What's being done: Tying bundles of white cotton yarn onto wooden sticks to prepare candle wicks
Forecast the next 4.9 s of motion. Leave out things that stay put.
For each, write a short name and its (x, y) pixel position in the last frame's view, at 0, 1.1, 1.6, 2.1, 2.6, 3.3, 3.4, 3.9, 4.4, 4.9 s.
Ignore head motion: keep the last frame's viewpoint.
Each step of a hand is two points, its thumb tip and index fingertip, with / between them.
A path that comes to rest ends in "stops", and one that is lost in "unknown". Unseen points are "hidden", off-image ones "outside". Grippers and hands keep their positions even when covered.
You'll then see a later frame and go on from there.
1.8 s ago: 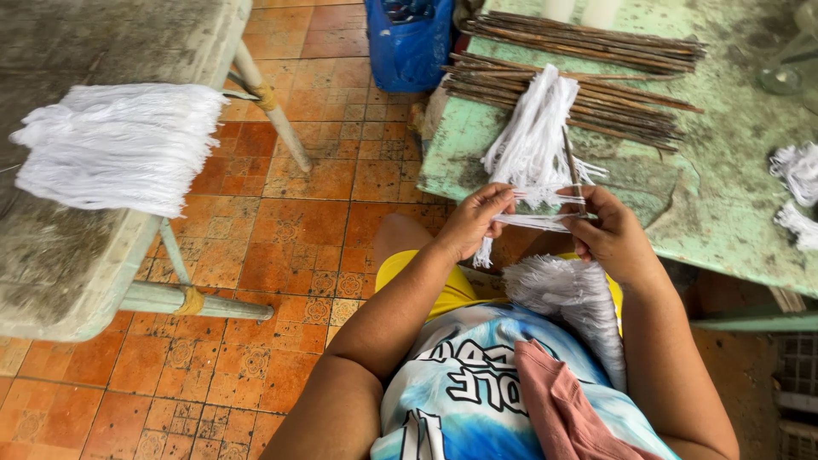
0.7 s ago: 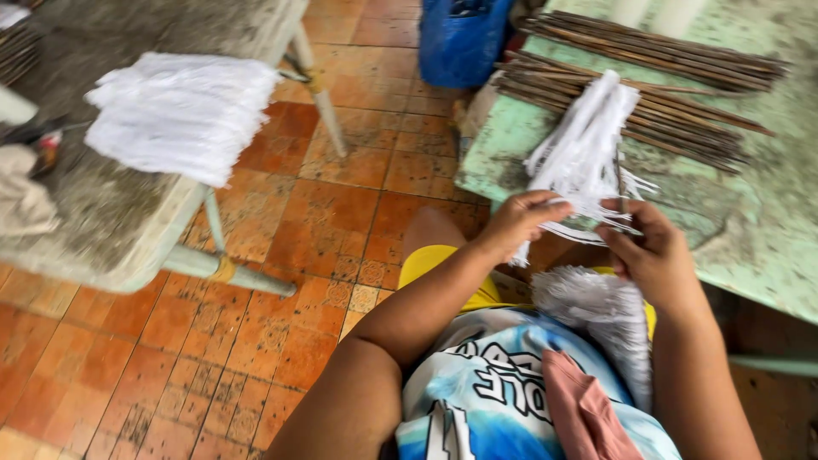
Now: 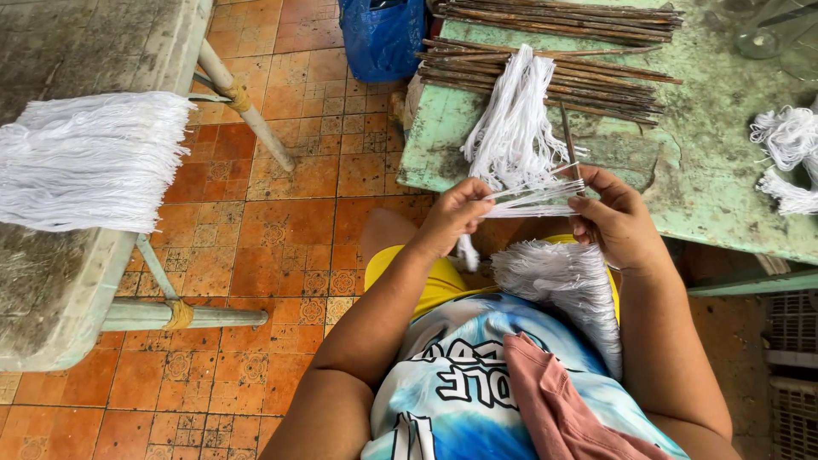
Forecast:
small bunch of white yarn strands: (518, 204) (497, 202) (500, 200) (494, 204) (498, 224) (517, 225) (526, 224) (524, 215) (524, 213) (528, 219)
left hand: (489, 204)/(490, 198) (454, 189)/(455, 197) (454, 187)/(456, 194) (445, 193)/(448, 196) (446, 229)/(443, 228) (532, 203)/(542, 190) (530, 212)/(532, 204) (504, 165)/(511, 169) (524, 193)/(525, 189) (513, 191)/(518, 191)
right hand: (571, 203)/(566, 177) (568, 205)/(563, 179) (562, 209)/(561, 178) (574, 211)/(564, 172) (553, 204)/(554, 196) (538, 221)/(535, 208) (541, 217)/(538, 205) (540, 206)/(534, 200) (543, 204)/(544, 199) (552, 203)/(544, 185)

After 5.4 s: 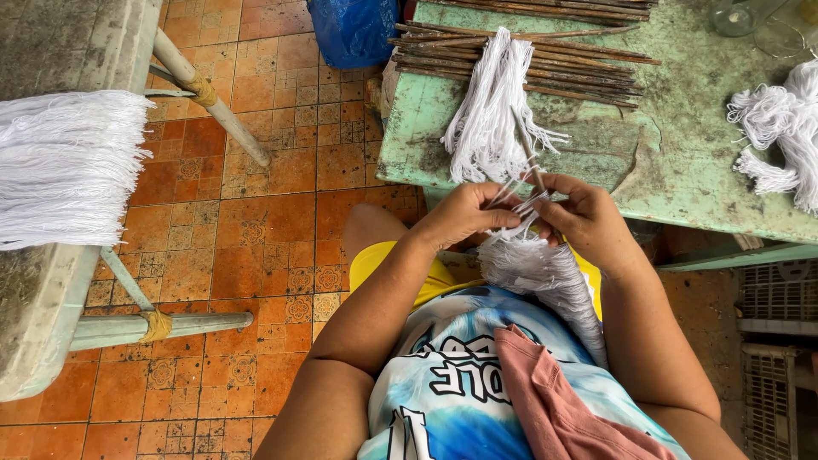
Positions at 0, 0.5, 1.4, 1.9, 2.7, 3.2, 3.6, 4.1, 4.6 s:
small bunch of white yarn strands: (511, 204) (511, 203) (508, 206) (509, 198) (501, 208) (501, 206) (497, 212) (476, 221) (498, 188)
left hand: (522, 219)/(523, 206) (520, 215)/(518, 198) (511, 195)/(508, 191) (513, 207)/(513, 197) (492, 177)/(494, 181) (481, 174)/(483, 179) (479, 190)/(479, 194) (395, 240)/(396, 236) (485, 163)/(518, 184)
right hand: (534, 204)/(525, 187) (538, 198)/(540, 180) (532, 214)/(531, 179) (537, 205)/(536, 176) (533, 198)/(523, 181) (539, 185)/(530, 186) (546, 185)/(532, 179) (527, 205)/(516, 187) (528, 210)/(521, 191)

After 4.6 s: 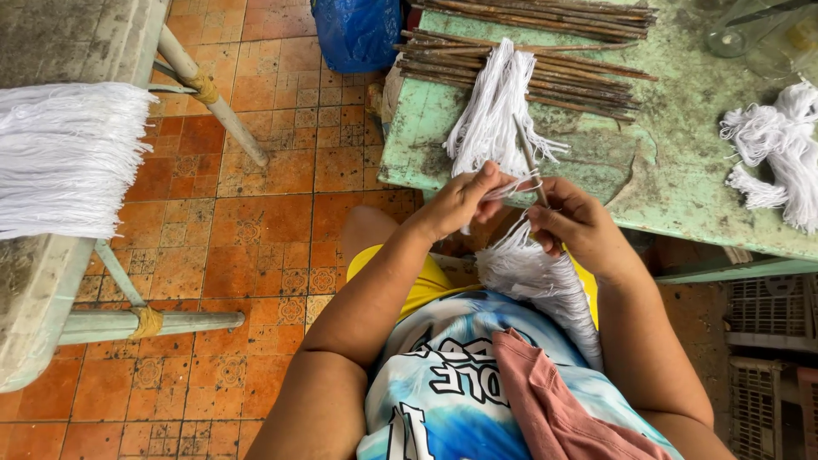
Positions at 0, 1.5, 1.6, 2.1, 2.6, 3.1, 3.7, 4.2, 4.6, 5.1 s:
small bunch of white yarn strands: (501, 190) (499, 212) (503, 207) (503, 205) (511, 184) (511, 182) (510, 192) (512, 200) (508, 178) (501, 190)
left hand: (490, 165)/(520, 188) (519, 218)/(522, 220) (516, 218)/(519, 218) (515, 209)/(515, 215) (513, 182)/(515, 196) (516, 186)/(513, 194) (514, 205)/(505, 209) (522, 220)/(513, 218) (512, 184)/(511, 191) (506, 190)/(506, 202)

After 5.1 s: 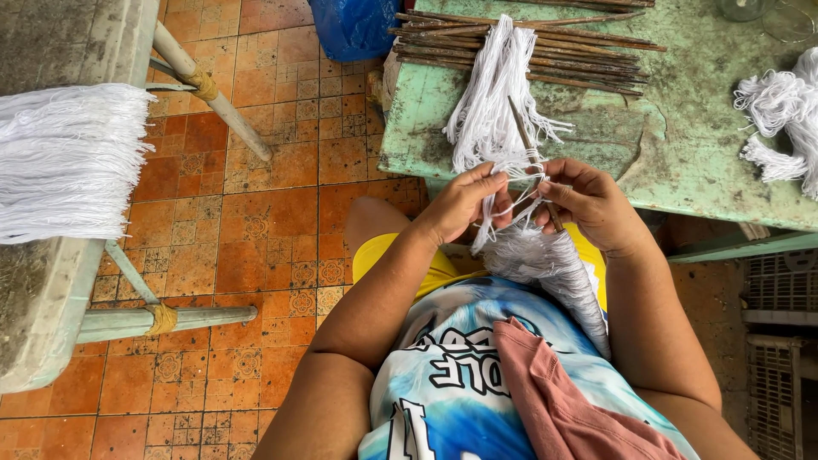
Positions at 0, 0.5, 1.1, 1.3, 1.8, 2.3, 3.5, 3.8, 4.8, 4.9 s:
small bunch of white yarn strands: (501, 176) (505, 161) (507, 176) (504, 175) (507, 174) (508, 175) (508, 199) (512, 203) (497, 184) (501, 185)
left hand: (506, 175)/(506, 188) (506, 168)/(510, 177) (510, 191)/(511, 200) (505, 190)/(505, 198) (515, 186)/(514, 195) (511, 190)/(506, 204) (521, 257)/(516, 235) (521, 239)/(514, 229) (500, 199)/(495, 200) (501, 201)/(494, 204)
right hand: (543, 186)/(535, 175) (538, 184)/(532, 181) (531, 194)/(527, 192) (524, 197)/(523, 197) (524, 208)/(525, 201) (526, 210)/(526, 203) (532, 223)/(529, 216) (543, 232)/(535, 214) (533, 240)/(525, 208) (537, 240)/(526, 202)

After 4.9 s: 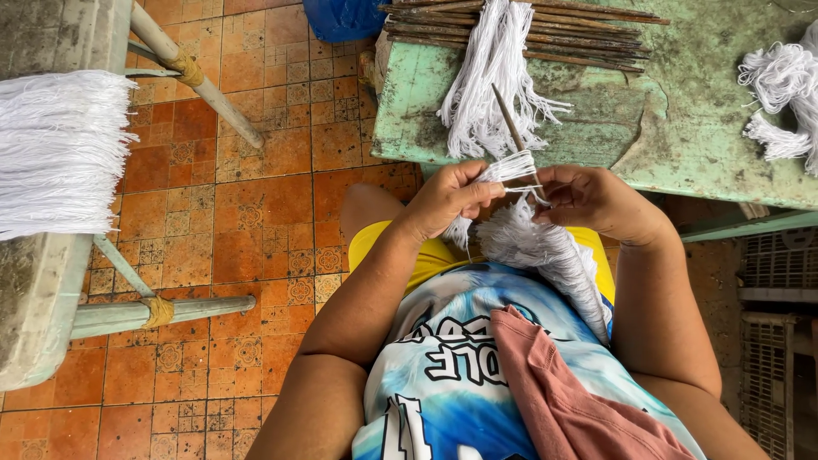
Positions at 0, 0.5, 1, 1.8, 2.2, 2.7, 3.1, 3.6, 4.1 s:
small bunch of white yarn strands: (498, 171) (502, 182) (499, 166) (509, 175) (510, 170) (510, 168) (510, 174) (506, 161) (473, 173)
left hand: (499, 188)/(492, 191) (517, 206)/(519, 196) (510, 178)/(510, 180) (520, 197)/(513, 193) (515, 185)/(511, 186) (513, 181)/(514, 182) (520, 188)/(515, 194) (508, 172)/(515, 169) (456, 193)/(457, 215)
right hand: (537, 227)/(525, 188) (527, 198)/(527, 182) (537, 228)/(528, 203) (524, 195)/(530, 194) (527, 200)/(532, 197) (531, 199)/(532, 195) (531, 199)/(532, 195) (531, 214)/(536, 210) (516, 196)/(513, 192)

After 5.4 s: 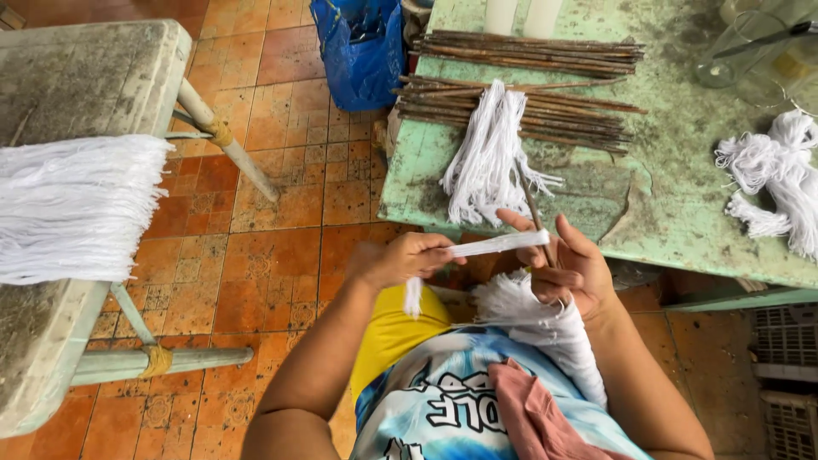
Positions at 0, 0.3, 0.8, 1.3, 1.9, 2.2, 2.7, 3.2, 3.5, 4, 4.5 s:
wooden stick loaded with white yarn wicks: (555, 319) (572, 280) (561, 253) (560, 240) (561, 249) (557, 266) (552, 290) (541, 289) (571, 283) (519, 294) (593, 276)
small bunch of white yarn strands: (483, 247) (508, 189) (505, 193) (500, 192) (503, 181) (514, 180) (504, 209) (520, 194) (542, 195) (426, 145) (443, 113)
long thin wooden stick: hidden hidden hidden (522, 62) outside (378, 37) (398, 52) (446, 183) (494, 167) (455, 13) (554, 37)
left hand: (451, 254)/(460, 259) (425, 128)/(423, 136) (491, 63)/(494, 56) (479, 65)/(486, 64) outside (425, 65)/(406, 46) (438, 69)/(420, 54) (518, 190)/(498, 191) (326, 131)/(249, 96) (401, 93)/(400, 49) (445, 63)/(460, 49)
right hand: (561, 219)/(502, 212) (576, 187)/(554, 166) (567, 176)/(546, 165) (560, 172)/(538, 160) (566, 168)/(547, 149) (572, 193)/(520, 160) (558, 198)/(508, 177) (543, 193)/(509, 186) (591, 170)/(551, 157) (485, 225)/(475, 171) (612, 189)/(604, 152)

